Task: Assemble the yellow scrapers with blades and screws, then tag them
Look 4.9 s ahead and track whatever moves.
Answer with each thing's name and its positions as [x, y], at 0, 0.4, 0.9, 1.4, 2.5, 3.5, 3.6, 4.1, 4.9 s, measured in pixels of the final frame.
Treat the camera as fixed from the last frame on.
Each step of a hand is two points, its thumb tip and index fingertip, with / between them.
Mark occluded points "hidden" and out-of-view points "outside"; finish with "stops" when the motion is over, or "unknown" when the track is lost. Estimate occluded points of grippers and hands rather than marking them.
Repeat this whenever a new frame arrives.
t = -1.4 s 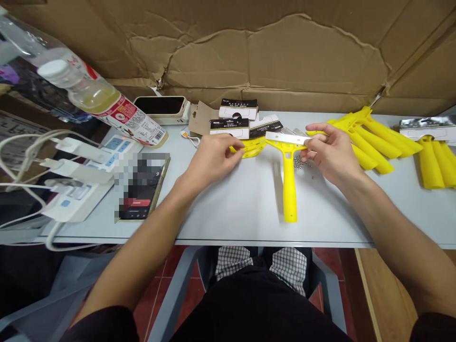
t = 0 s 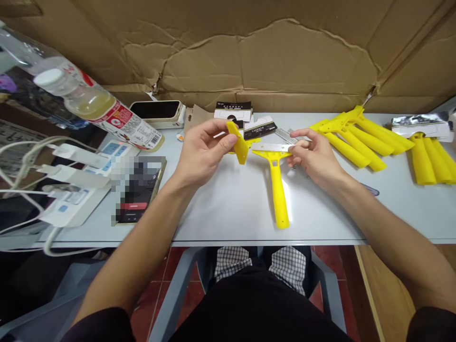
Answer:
yellow scraper with blade: [276, 176] [276, 179] [277, 179] [278, 181] [285, 173] [278, 178] [278, 178] [279, 179] [290, 204]
yellow blade clamp plate: [238, 142] [271, 143] [278, 148] [273, 152] [275, 148] [270, 153] [270, 153] [271, 155] [283, 176]
left hand: [239, 137]/[237, 128] [270, 150]/[279, 142] [278, 149]/[275, 147] [275, 155]/[269, 145] [267, 146]/[261, 148] [257, 155]/[256, 157] [257, 154]/[256, 157] [259, 155]/[258, 159] [274, 175]/[270, 181]
right hand: [287, 151]/[292, 137] [287, 151]/[292, 137] [287, 151]/[291, 136] [281, 151]/[288, 138] [288, 147]/[296, 138] [309, 152]/[306, 150] [314, 162]/[309, 162] [311, 167]/[306, 171] [276, 175]/[274, 179]

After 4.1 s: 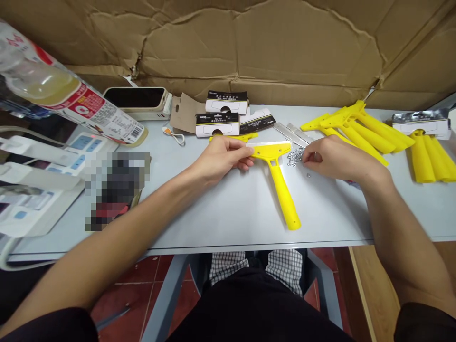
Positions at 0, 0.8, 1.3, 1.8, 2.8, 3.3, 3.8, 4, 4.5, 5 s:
yellow scraper with blade: [279, 178] [291, 205] [290, 204] [290, 204] [286, 189] [272, 180] [258, 175] [260, 174] [254, 179] [242, 172]
yellow blade clamp plate: [270, 151] [284, 175] [283, 175] [282, 176] [277, 161] [276, 150] [276, 156] [277, 154] [277, 158] hidden
left hand: [257, 151]/[256, 155] [274, 173]/[270, 180] [271, 170]/[271, 178] [271, 171]/[272, 178] [265, 158]/[264, 167] [268, 158]/[259, 140] [265, 173]/[271, 151] [268, 170]/[271, 147] [273, 176]/[275, 166] [262, 156]/[257, 159]
right hand: [312, 164]/[306, 169] [277, 173]/[274, 178] [289, 169]/[275, 174] [289, 171]/[269, 177] [286, 159]/[282, 149] [280, 152]/[293, 140] [279, 162]/[288, 147] [281, 160]/[291, 143] [283, 133]/[286, 144] [309, 173]/[301, 173]

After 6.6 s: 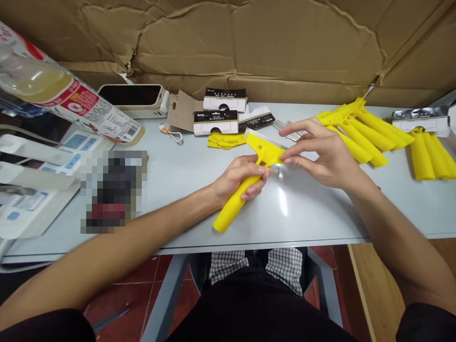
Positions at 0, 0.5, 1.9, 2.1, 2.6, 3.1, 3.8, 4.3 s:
small clear-handled screwdriver: [362, 182] [362, 182] [362, 182] [362, 182] [339, 173] [333, 160] [320, 154] [321, 147]
right hand: [284, 159]/[280, 164] [278, 171]/[281, 142] [333, 149]/[335, 139] [356, 174]/[356, 166] [335, 179]/[329, 170] [325, 166]/[312, 162] [323, 165]/[308, 163] [318, 154]/[308, 160]

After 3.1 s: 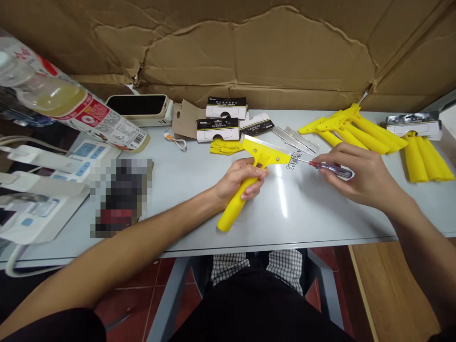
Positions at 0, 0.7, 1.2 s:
small clear-handled screwdriver: [326, 168] [317, 165] [316, 160]
right hand: [321, 171]/[310, 167] [319, 170]/[305, 169] [313, 161]/[305, 166]

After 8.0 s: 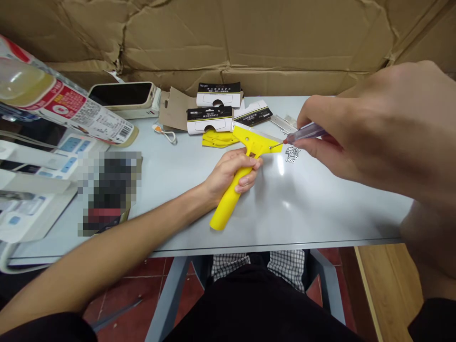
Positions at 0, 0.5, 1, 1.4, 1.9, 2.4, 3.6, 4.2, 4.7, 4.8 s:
yellow scraper with blade: [239, 177] [240, 177] [240, 176] [247, 165] [252, 171] [253, 169] [251, 173] [255, 182] [258, 187] [258, 184]
yellow blade clamp plate: hidden hidden hidden hidden [257, 137] [257, 136] [259, 139] [268, 149] stops
small clear-handled screwdriver: hidden [309, 134] [311, 144] [340, 167] [339, 164] [352, 173] hidden hidden hidden hidden
left hand: [263, 162]/[256, 167] [264, 163]/[257, 168] [260, 161]/[254, 167] [263, 151]/[250, 137] [267, 160]/[258, 143] [267, 159]/[258, 145] [269, 162]/[260, 145] [279, 179]/[269, 158] [280, 187]/[274, 163] [280, 181]/[275, 163]

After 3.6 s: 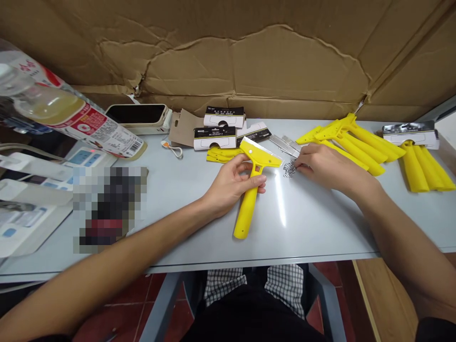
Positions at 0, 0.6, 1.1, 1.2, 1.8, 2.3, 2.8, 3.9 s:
yellow scraper with blade: [252, 187] [256, 195] [258, 200] [258, 198] [257, 197] [252, 192] [254, 187] [244, 187]
yellow blade clamp plate: [259, 157] [268, 165] [269, 169] [270, 167] [273, 170] [272, 167] hidden hidden
left hand: [268, 177]/[260, 162] [277, 193]/[268, 173] [278, 200]/[272, 178] [279, 195]/[274, 178] [276, 189]/[271, 175] [270, 181]/[257, 166] [268, 186]/[276, 173] [260, 165]/[255, 157]
right hand: [299, 165]/[299, 173] [293, 178]/[291, 184] [283, 177]/[281, 182] [283, 176]/[280, 181] [300, 174]/[282, 179] [286, 169]/[282, 159] [288, 151]/[289, 162] [290, 170]/[287, 176]

